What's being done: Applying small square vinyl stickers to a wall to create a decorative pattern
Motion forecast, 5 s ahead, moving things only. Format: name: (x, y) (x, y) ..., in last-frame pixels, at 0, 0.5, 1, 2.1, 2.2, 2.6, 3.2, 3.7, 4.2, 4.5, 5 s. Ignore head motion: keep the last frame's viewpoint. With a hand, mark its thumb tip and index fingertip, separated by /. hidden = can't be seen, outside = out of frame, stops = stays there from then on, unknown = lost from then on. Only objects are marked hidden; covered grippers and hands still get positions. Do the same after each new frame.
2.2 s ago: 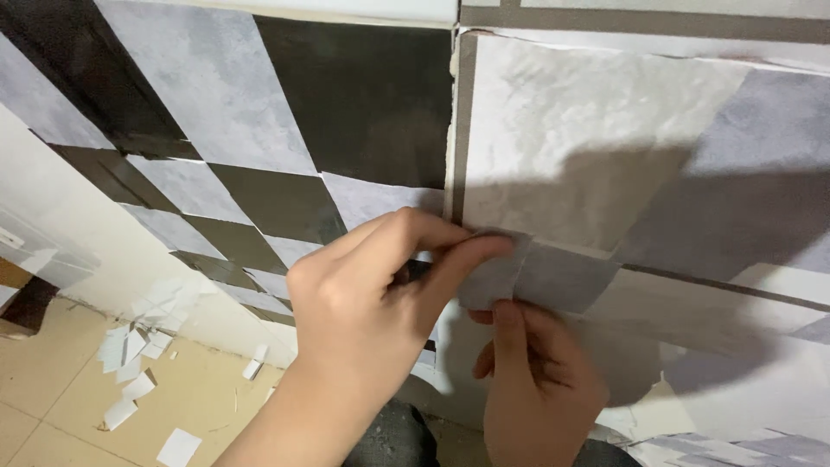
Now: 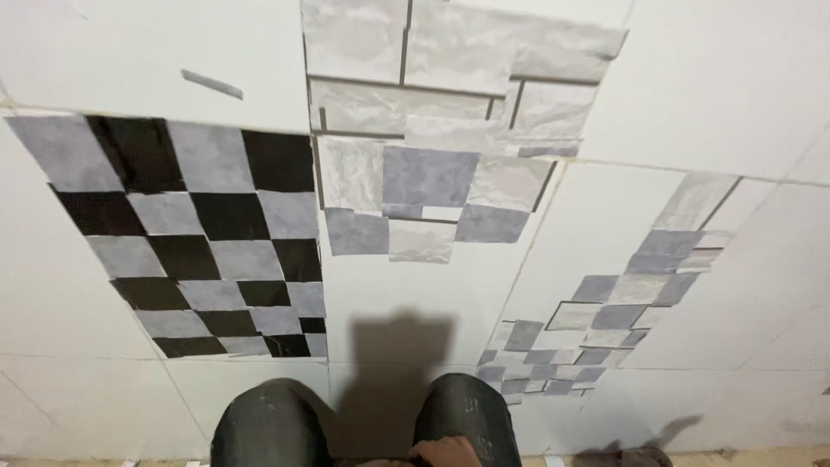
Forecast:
right hand: (408, 466)/(410, 457) outside (511, 370)/(496, 364) (531, 342)/(537, 335) (530, 354)/(543, 343) (524, 355)/(537, 349) (518, 359)/(530, 352) (520, 353)/(531, 346) (513, 352)/(536, 347) (519, 352)/(535, 347) (512, 352)/(535, 346)

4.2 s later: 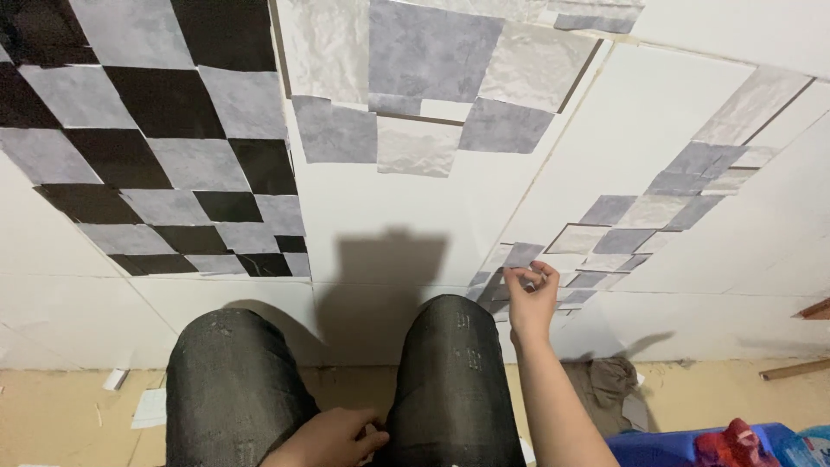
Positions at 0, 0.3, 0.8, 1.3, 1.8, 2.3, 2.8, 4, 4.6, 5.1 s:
grey marbled square sticker: (523, 254) (523, 254) (523, 254) (523, 254) (523, 255) (521, 258) (541, 262) (373, 353) (479, 223) (425, 201)
left hand: (388, 436)/(377, 442) (385, 437)/(380, 436) (386, 433)/(383, 439) (389, 433)/(381, 438) (387, 433)/(384, 438) (385, 437)/(377, 435) (387, 435)/(380, 437) (347, 354)/(354, 362) (389, 239)/(394, 248) (391, 192)/(385, 190)
right hand: (509, 270)/(534, 265) (515, 270)/(532, 265) (507, 270)/(532, 264) (518, 268)/(538, 262) (525, 262)/(537, 260) (530, 273)/(532, 275) (545, 281)/(552, 281) (400, 362)/(398, 341) (502, 237)/(504, 248) (440, 212)/(436, 219)

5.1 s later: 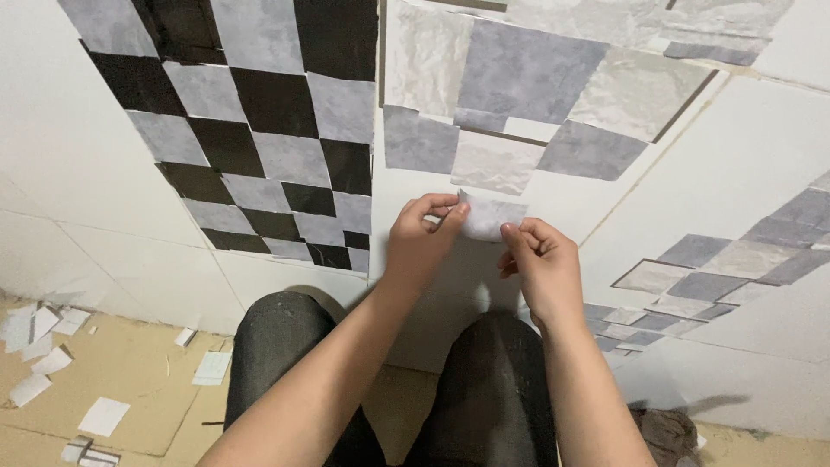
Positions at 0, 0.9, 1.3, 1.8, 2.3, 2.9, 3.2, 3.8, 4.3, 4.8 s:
grey marbled square sticker: (490, 217) (481, 210) (482, 211) (482, 209) stops
left hand: (460, 204)/(453, 201) (447, 195)/(449, 201) (450, 191)/(446, 197) (449, 184)/(443, 201) (448, 183)/(417, 222) (465, 217)/(424, 237) (455, 199)/(427, 240) (412, 339)/(401, 388) (412, 348)/(397, 386) (418, 351)/(399, 397)
right hand: (505, 229)/(500, 236) (509, 221)/(509, 223) (518, 212)/(516, 217) (515, 209)/(512, 215) (517, 209)/(523, 232) (501, 218)/(508, 253) (502, 215)/(507, 249) (613, 298)/(608, 297) (621, 293)/(621, 291) (633, 288)/(628, 292)

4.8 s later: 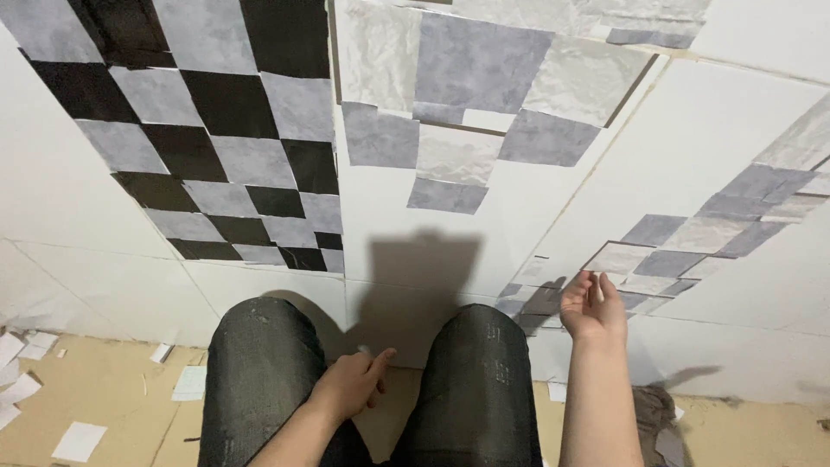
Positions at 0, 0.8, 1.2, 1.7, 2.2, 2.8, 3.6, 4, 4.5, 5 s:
off-white sticker with brown border: (617, 258) (620, 266) (627, 277) (534, 276) (541, 243) (524, 221) (517, 216) (521, 208) (547, 201) (541, 200)
left hand: (395, 350)/(379, 396) (397, 361)/(383, 399) (399, 369)/(383, 405) (454, 283)/(454, 268) (526, 236)/(496, 258) (492, 222)/(491, 238) (486, 218)/(480, 234) (494, 221)/(485, 225) (518, 194)/(531, 164) (512, 203)/(500, 205)
right hand: (601, 273)/(596, 277) (600, 284)/(599, 281) (612, 296)/(616, 291) (545, 280)/(533, 275) (557, 246)/(552, 235) (538, 218)/(541, 212) (528, 214)/(536, 208) (536, 215)/(545, 208) (542, 211)/(552, 200) (549, 212)/(545, 216)

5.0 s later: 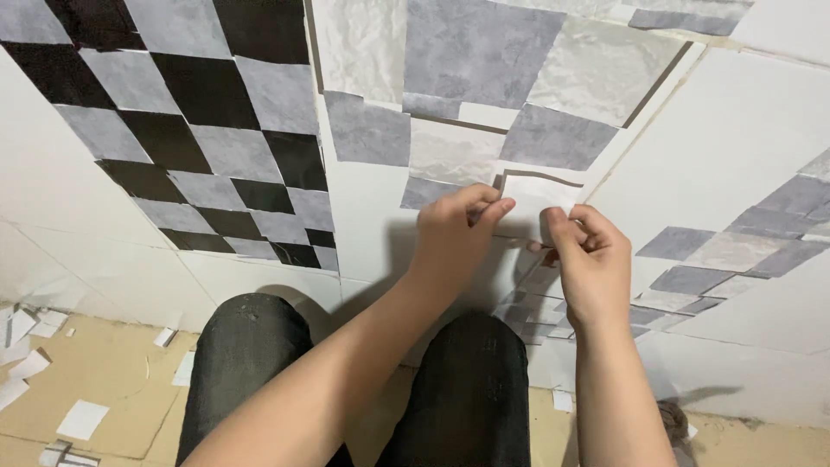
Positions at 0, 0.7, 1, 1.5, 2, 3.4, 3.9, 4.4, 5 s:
off-white sticker with brown border: (537, 205) (532, 199) (534, 200) (535, 210) (538, 210) (528, 196) (529, 198) (528, 197) (529, 190)
left hand: (512, 203)/(499, 205) (502, 185)/(486, 207) (502, 175)/(488, 201) (515, 199)/(497, 202) (516, 213)/(510, 208) (507, 166)/(494, 186) (508, 169)/(491, 193) (510, 171)/(476, 198) (496, 205)/(458, 219)
right hand: (554, 215)/(549, 220) (546, 205)/(546, 211) (552, 203)/(549, 212) (559, 209)/(557, 208) (551, 211)/(540, 191) (557, 185)/(569, 185) (557, 181)/(570, 185) (560, 182)/(574, 191) (534, 213)/(552, 230)

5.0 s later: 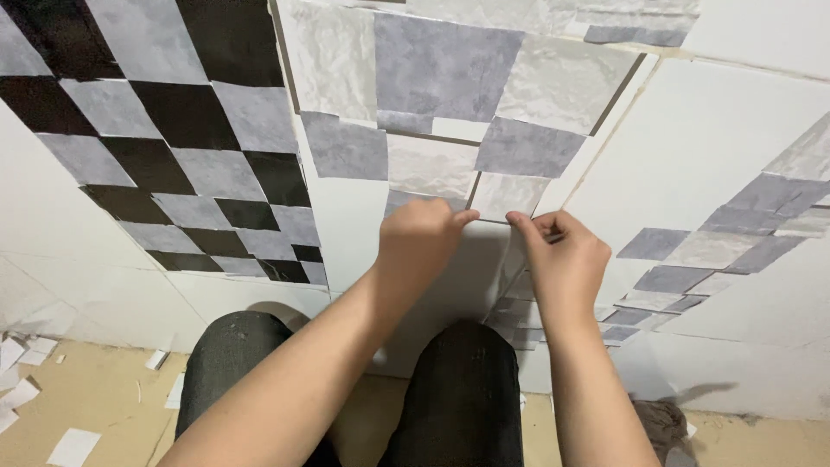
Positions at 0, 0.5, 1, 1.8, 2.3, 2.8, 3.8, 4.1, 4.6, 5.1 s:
off-white sticker with brown border: (506, 196) (502, 197) (508, 197) (505, 195) (487, 183) (507, 200) stops
left hand: (474, 211)/(438, 227) (466, 275)/(444, 293) (384, 391)/(362, 449) (398, 408)/outside (405, 423)/outside (399, 451)/outside (399, 451)/(394, 449) (388, 423)/(394, 405) (394, 435)/(397, 437) (400, 449)/(397, 435)
right hand: (511, 218)/(529, 234) (511, 224)/(523, 252) (480, 218)/(494, 265) (459, 214)/(472, 254) (466, 215)/(487, 249) (382, 407)/(381, 414) (402, 402)/(400, 402) (377, 423)/(378, 408) (401, 407)/(411, 419) (525, 302)/(535, 292)

